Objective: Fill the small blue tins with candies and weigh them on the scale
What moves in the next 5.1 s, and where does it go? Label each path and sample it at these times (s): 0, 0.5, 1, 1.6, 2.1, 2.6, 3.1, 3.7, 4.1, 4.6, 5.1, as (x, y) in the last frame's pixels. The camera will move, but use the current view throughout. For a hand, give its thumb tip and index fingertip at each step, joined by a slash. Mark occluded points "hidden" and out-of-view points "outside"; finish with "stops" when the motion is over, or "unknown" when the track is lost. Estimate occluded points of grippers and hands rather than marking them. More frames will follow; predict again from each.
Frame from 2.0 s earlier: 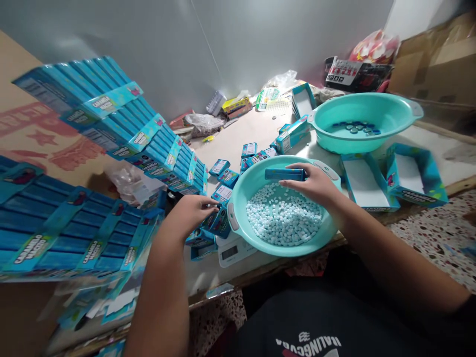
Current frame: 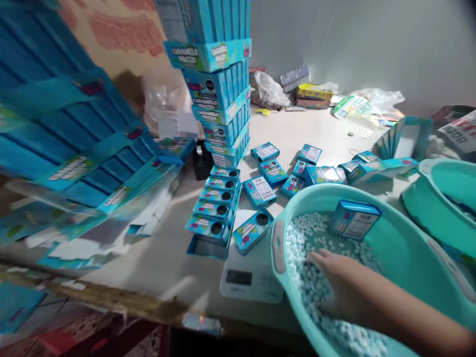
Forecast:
right hand: (325, 303)/(306, 260) (319, 296)/(313, 276) (321, 256)/(322, 259) (269, 211)/(266, 208) (261, 222)/(256, 214) unknown

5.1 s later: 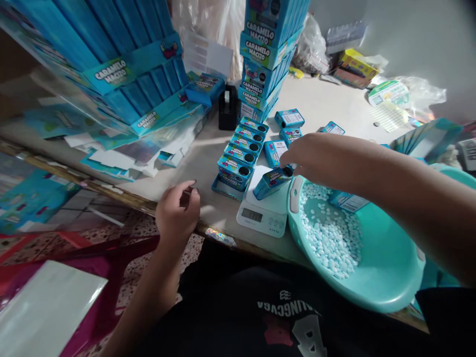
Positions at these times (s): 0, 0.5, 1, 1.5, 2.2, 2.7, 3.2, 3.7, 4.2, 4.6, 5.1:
small blue candy tin: (272, 181) (272, 181) (272, 181) (272, 181) (272, 181) (272, 181) (272, 181) (272, 181) (272, 181) (272, 181) (297, 173)
left hand: (194, 190)/(194, 182) (196, 191)/(196, 183) (194, 191)/(194, 181) (194, 191)/(191, 181) (193, 190)/(191, 181) (187, 192)/(187, 184) (187, 192)/(189, 183) (187, 191)/(188, 180) (198, 190)/(198, 180) (194, 191)/(194, 179) (301, 183)/(306, 167)
right hand: (295, 166)/(283, 171) (296, 167)/(284, 169) (284, 167)/(275, 164) (278, 170)/(269, 156) (261, 169)/(265, 163) (256, 172)/(258, 169) (261, 160)/(265, 158) (326, 192)/(326, 192) (341, 239)/(340, 240) (340, 237)/(340, 240) (339, 235)/(337, 235)

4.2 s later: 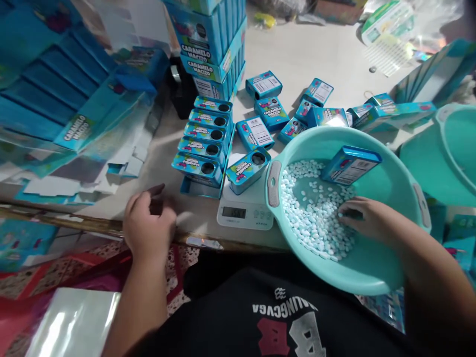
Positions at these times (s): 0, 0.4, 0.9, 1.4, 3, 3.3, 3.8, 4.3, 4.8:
small blue candy tin: (248, 170) (248, 170) (265, 160) (286, 171) (241, 170) stops
left hand: (167, 198)/(165, 186) (159, 202)/(156, 188) (272, 173)/(271, 152) (282, 173)/(308, 158) (210, 158)/(216, 137) (214, 161)/(220, 145) (216, 163)/(220, 146) (216, 163)/(220, 146) (213, 161)/(218, 145)
right hand: (337, 217)/(336, 219) (336, 216)/(336, 218) (334, 213)/(333, 213) (337, 210)/(333, 208) (336, 208)/(333, 207) (336, 208)/(333, 207) (330, 229)/(327, 228) (313, 164)/(307, 166) (261, 156)/(255, 158)

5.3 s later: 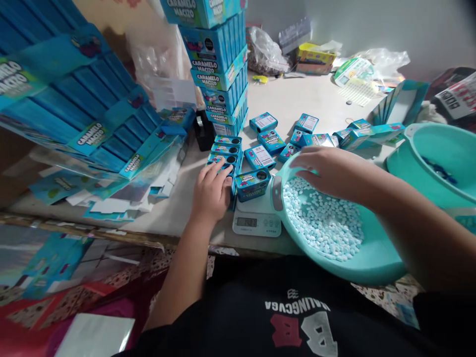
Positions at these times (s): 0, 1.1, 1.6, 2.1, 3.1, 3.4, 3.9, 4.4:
small blue candy tin: (252, 184) (252, 184) (252, 184) (252, 184) (252, 184) (252, 184) (252, 183) (212, 198)
left hand: (230, 179)/(232, 167) (221, 186)/(228, 172) (207, 203)/(214, 182) (211, 184)/(219, 176) (211, 184)/(218, 180) (210, 183)/(215, 180) (254, 189)/(246, 165) (197, 204)/(218, 190)
right hand: (297, 173)/(290, 174) (265, 166)/(257, 165) (252, 184)/(243, 177) (250, 151)/(254, 158) (315, 231)/(307, 217) (317, 237)/(309, 229) (315, 235)/(309, 225) (315, 233)/(308, 221)

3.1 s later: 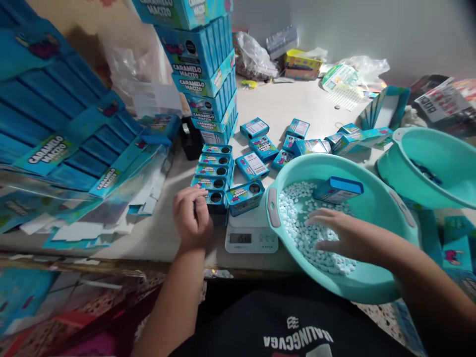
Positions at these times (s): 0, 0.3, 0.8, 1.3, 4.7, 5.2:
small blue candy tin: (245, 196) (245, 196) (245, 197) (202, 216) (208, 210) (208, 210)
left hand: (200, 200)/(208, 195) (198, 200)/(205, 195) (248, 203)/(238, 178) (183, 226)/(208, 207) (215, 208)/(211, 209) (204, 191)/(192, 175)
right hand: (314, 245)/(305, 229) (317, 250)/(307, 241) (314, 248)/(307, 236) (314, 245)/(306, 231) (398, 183)/(395, 181) unknown

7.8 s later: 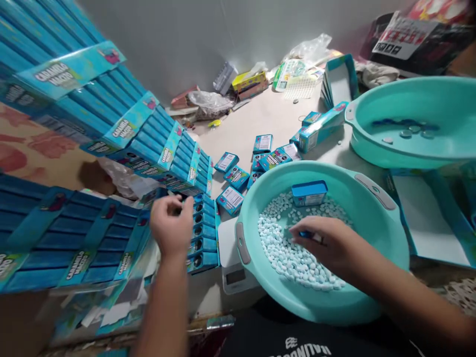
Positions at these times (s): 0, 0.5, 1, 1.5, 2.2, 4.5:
small round blue cap: (306, 235) (306, 238) hidden hidden (197, 209) (197, 209)
left hand: (200, 201)/(191, 211) (295, 263)/(307, 256) (198, 209)/(203, 208) (200, 213)/(204, 210) (321, 227)/(312, 221) unknown
right hand: (292, 240)/(289, 241) (291, 260)/(283, 247) (297, 227)/(295, 213) (295, 229)/(291, 219) (328, 196)/(296, 198) (370, 144)/(380, 149)

